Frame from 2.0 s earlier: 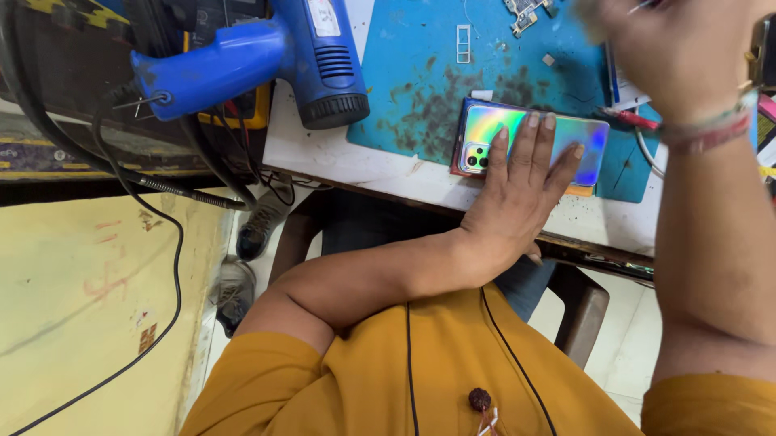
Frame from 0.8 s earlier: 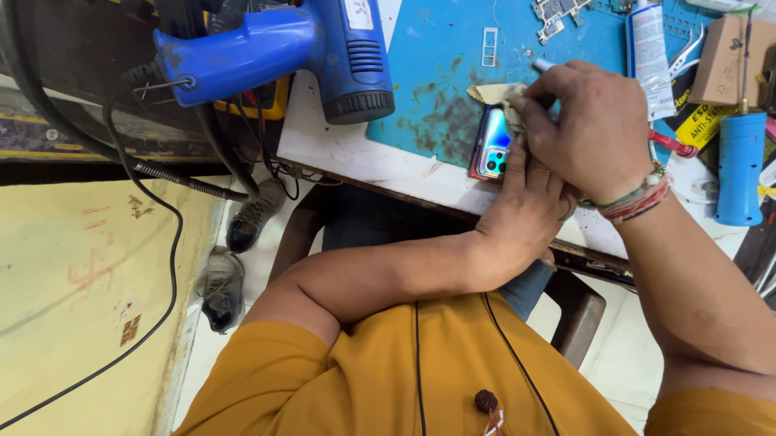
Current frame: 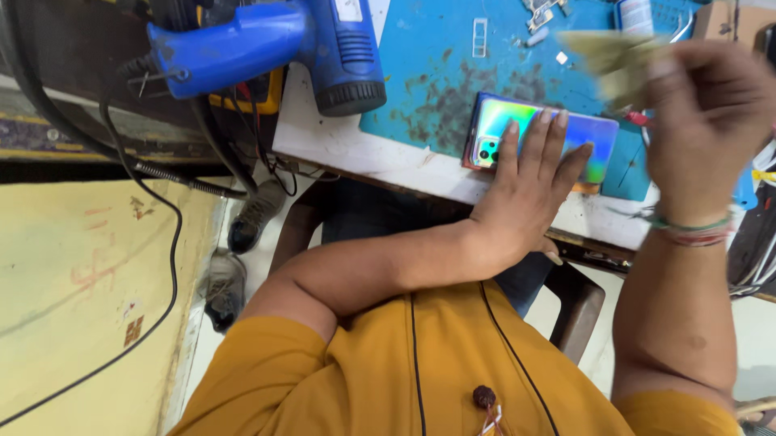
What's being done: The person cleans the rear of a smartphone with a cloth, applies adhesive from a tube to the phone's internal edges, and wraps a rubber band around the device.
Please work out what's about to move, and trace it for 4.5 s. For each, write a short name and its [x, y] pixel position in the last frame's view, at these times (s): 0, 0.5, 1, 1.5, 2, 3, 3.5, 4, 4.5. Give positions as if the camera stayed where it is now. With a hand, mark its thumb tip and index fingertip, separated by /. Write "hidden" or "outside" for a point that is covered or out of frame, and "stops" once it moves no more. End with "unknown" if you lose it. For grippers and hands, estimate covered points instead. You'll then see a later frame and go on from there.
smartphone: [543, 143] [554, 143] [556, 146] [558, 148] [554, 151] [553, 164] [550, 162] [547, 163] [545, 159]
iridescent phone back cover: [543, 140] [552, 139] [554, 142] [556, 145] [552, 147] [544, 154] [542, 156] [536, 160] [533, 155]
pale yellow cleaning cloth: [618, 65] [702, 57] stops
left hand: [551, 251]/[581, 146] [491, 188]/[493, 147] [475, 169]/[487, 152] [470, 163]/[491, 151] [480, 186]/[511, 131] [498, 176]/[512, 156] [494, 181]/[506, 142] [471, 161]/[501, 151] [481, 157]/[501, 149]
right hand: [647, 82]/[651, 71] [516, 188]/[516, 161] [504, 196]/[506, 164] [498, 203]/[499, 166] [506, 194]/[511, 157] [531, 170]/[532, 150] [532, 167]/[539, 157] [530, 166]/[541, 155] [525, 166]/[548, 159]

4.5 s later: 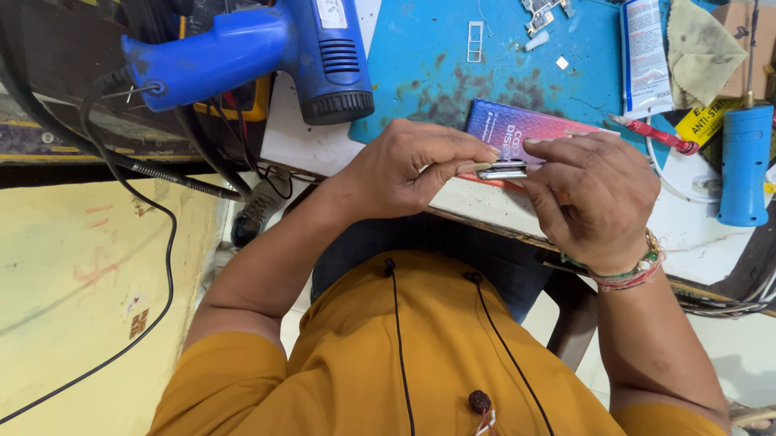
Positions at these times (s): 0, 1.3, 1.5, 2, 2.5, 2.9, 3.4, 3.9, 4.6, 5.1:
smartphone: [533, 171] [556, 171] [553, 172] [552, 177] [552, 177] [552, 177] [542, 154] [544, 155] [540, 150] [555, 149]
iridescent phone back cover: [524, 165] [552, 130] [550, 133] [549, 136] [552, 137] [549, 138] [541, 151] [543, 152] [540, 148] [556, 147]
left hand: [471, 165]/[491, 157] [476, 171]/[494, 157] [478, 174]/[493, 156] [479, 177]/[493, 160] [481, 179]/[488, 166] [480, 180]/[489, 168] [475, 191]/[488, 168] [477, 198]/[491, 164] [486, 192]/[497, 156] [491, 182]/[506, 147]
right hand: [515, 176]/[538, 170] [493, 196]/[493, 190] [489, 197]/[492, 195] [544, 190]/[553, 200] [731, 76]/[732, 54] [586, 114]/[612, 64] [535, 191]/[525, 130] [526, 195]/[523, 139] [528, 183]/[517, 140] [538, 184]/[554, 151]

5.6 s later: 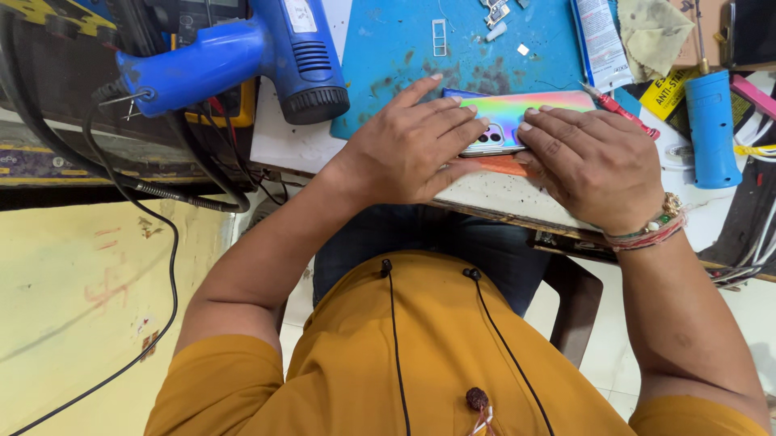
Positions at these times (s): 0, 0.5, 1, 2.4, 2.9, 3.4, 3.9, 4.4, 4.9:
smartphone: [527, 124] [527, 122] [527, 135] [530, 188] [518, 193] [506, 199] [450, 142] [441, 154] [456, 162]
iridescent phone back cover: [527, 121] [528, 118] [528, 134] [530, 195] [519, 198] [507, 201] [450, 142] [441, 154] [457, 162]
pale yellow cleaning cloth: [654, 34] [654, 34] [654, 34] [654, 34] [654, 34] [654, 34] [654, 34] [704, 100] [501, 221]
left hand: [472, 166]/[484, 122] [476, 151]/[495, 112] [478, 161]/[493, 118] [467, 193]/[480, 179] [456, 187]/[478, 173] [446, 173]/[468, 163] [461, 136]/[461, 106] [456, 135]/[459, 118] [478, 151]/[485, 131]
right hand: [523, 155]/[525, 128] [546, 132]/[537, 116] [568, 139]/[555, 133] [592, 198]/[581, 189] [586, 205]/[578, 192] [589, 196]/[565, 201] [651, 101]/[677, 73] [737, 82]/[721, 71] [500, 217]/[511, 202]

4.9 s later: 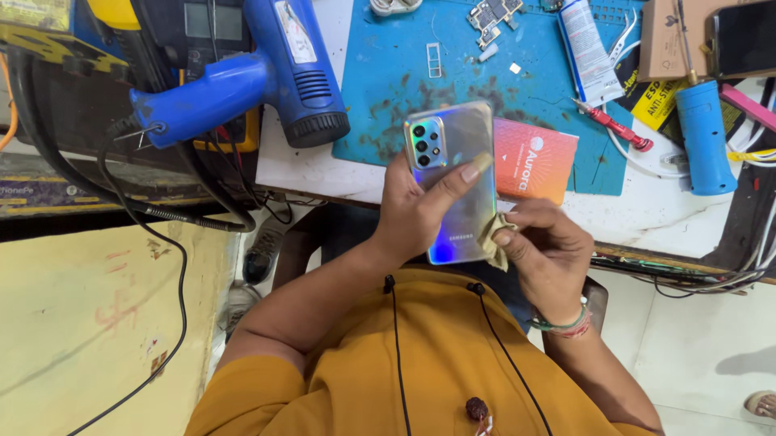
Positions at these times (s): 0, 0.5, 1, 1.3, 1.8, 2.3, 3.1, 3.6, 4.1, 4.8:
smartphone: [452, 182] [486, 209] [483, 203] [489, 208] [488, 226] [434, 159] [461, 181] [441, 156] [487, 197] [498, 217]
iridescent phone back cover: [452, 182] [486, 209] [483, 203] [489, 208] [488, 226] [434, 159] [461, 181] [441, 156] [487, 200] [498, 217]
pale yellow cleaning cloth: [498, 239] [527, 205] [526, 194] [524, 216] [540, 204] [469, 246] [505, 206] [497, 226] [573, 207] [600, 203]
left hand: [472, 171]/[479, 152] [505, 211]/[520, 188] [503, 204]/[510, 185] [501, 208]/[508, 187] [510, 227]/[523, 202] [458, 152]/[458, 138] [471, 170]/[477, 150] [432, 142]/[428, 118] [437, 203]/[441, 187] [506, 214]/[479, 213]
right hand: [498, 234]/[510, 219] [538, 191]/[546, 182] [540, 175]/[546, 172] [531, 198]/[538, 195] [564, 173]/[566, 177] [479, 235]/[486, 233] [510, 181]/[518, 180] [508, 217]/[514, 213] [575, 191]/[577, 173] [620, 190]/[607, 177]

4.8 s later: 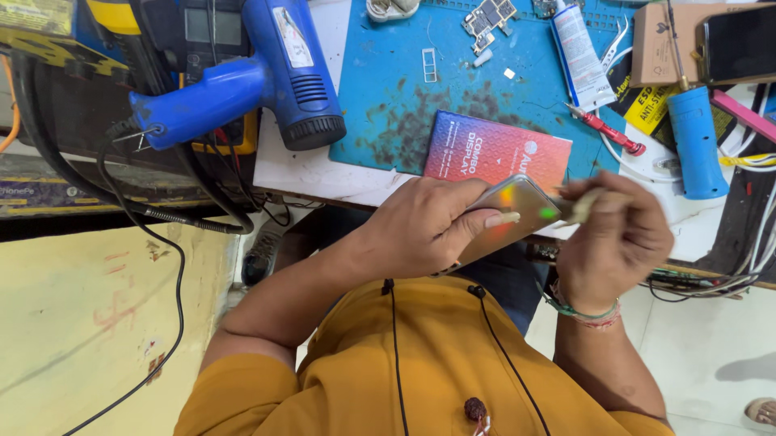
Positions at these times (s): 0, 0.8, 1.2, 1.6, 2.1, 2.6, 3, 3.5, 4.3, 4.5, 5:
smartphone: [491, 220] [497, 231] [483, 224] [481, 231] [483, 242] [508, 210] [500, 172] stops
iridescent phone back cover: [491, 220] [497, 231] [483, 224] [481, 231] [495, 222] [508, 212] [500, 172] stops
pale yellow cleaning cloth: [587, 206] [548, 241] [543, 220] [511, 236] [500, 229] [632, 90] [664, 71] stops
SIM card tray: [429, 65] [429, 65] [429, 65] [429, 65] [429, 65] [429, 65] [429, 65] [429, 65] [429, 65] [429, 65] [522, 25]
small white SIM card: [509, 73] [509, 73] [509, 73] [509, 73] [509, 73] [509, 73] [509, 73] [530, 67] [561, 58] [565, 57] [594, 52]
left hand: [497, 217]/[471, 216] [497, 216]/[502, 214] [494, 225]/[500, 212] [491, 247]/[486, 230] [491, 255]/[484, 241] [505, 218]/[506, 191] [540, 167]/[538, 137] [444, 89]/[431, 39] [442, 89]/[421, 49] [443, 91]/[426, 57] [519, 46]/[506, 33]
right hand: [610, 194]/[597, 181] [546, 226]/[537, 222] [545, 217]/[549, 191] [512, 227]/[516, 203] [485, 236]/[494, 212] [673, 116]/[697, 90] [595, 92]/[603, 82] [519, 76]/[533, 76] [555, 59]/[566, 63] [554, 60]/[567, 66] [557, 69]/[565, 58]

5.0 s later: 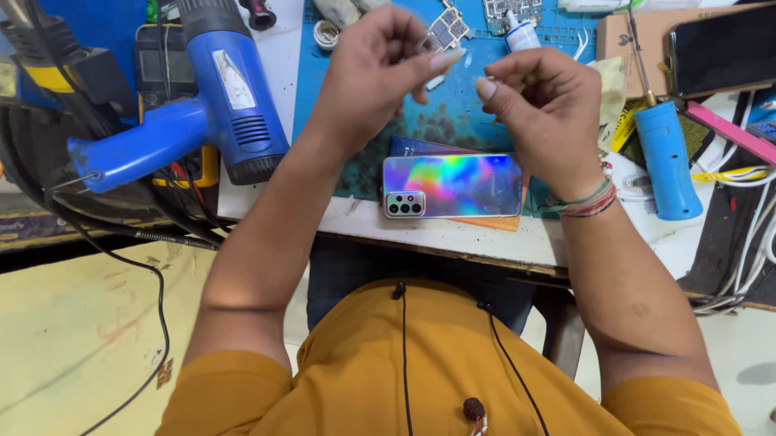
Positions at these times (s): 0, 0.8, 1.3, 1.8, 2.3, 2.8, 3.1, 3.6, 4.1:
SIM card tray: [429, 48] [451, 53] [449, 58] [450, 56] [451, 58] [451, 68] [454, 78] [443, 95] [447, 92]
small white SIM card: [486, 80] [457, 60] [456, 64] [470, 51] [474, 49] [453, 69] [445, 79] hidden hidden
left hand: [439, 65]/[428, 51] [442, 39]/[457, 17] [444, 43]/[455, 21] [443, 42]/[455, 22] [444, 43]/[455, 14] [448, 49]/[459, 24] [455, 55]/[465, 26] [449, 61]/[460, 2] [456, 59]/outside
right hand: [483, 85]/[490, 73] [494, 65]/[516, 50] [491, 67]/[506, 43] [508, 56]/[500, 40] [509, 55]/[503, 38] [487, 76]/[489, 63] [480, 82]/[497, 51] [467, 101]/[481, 70] [471, 98]/[483, 70]

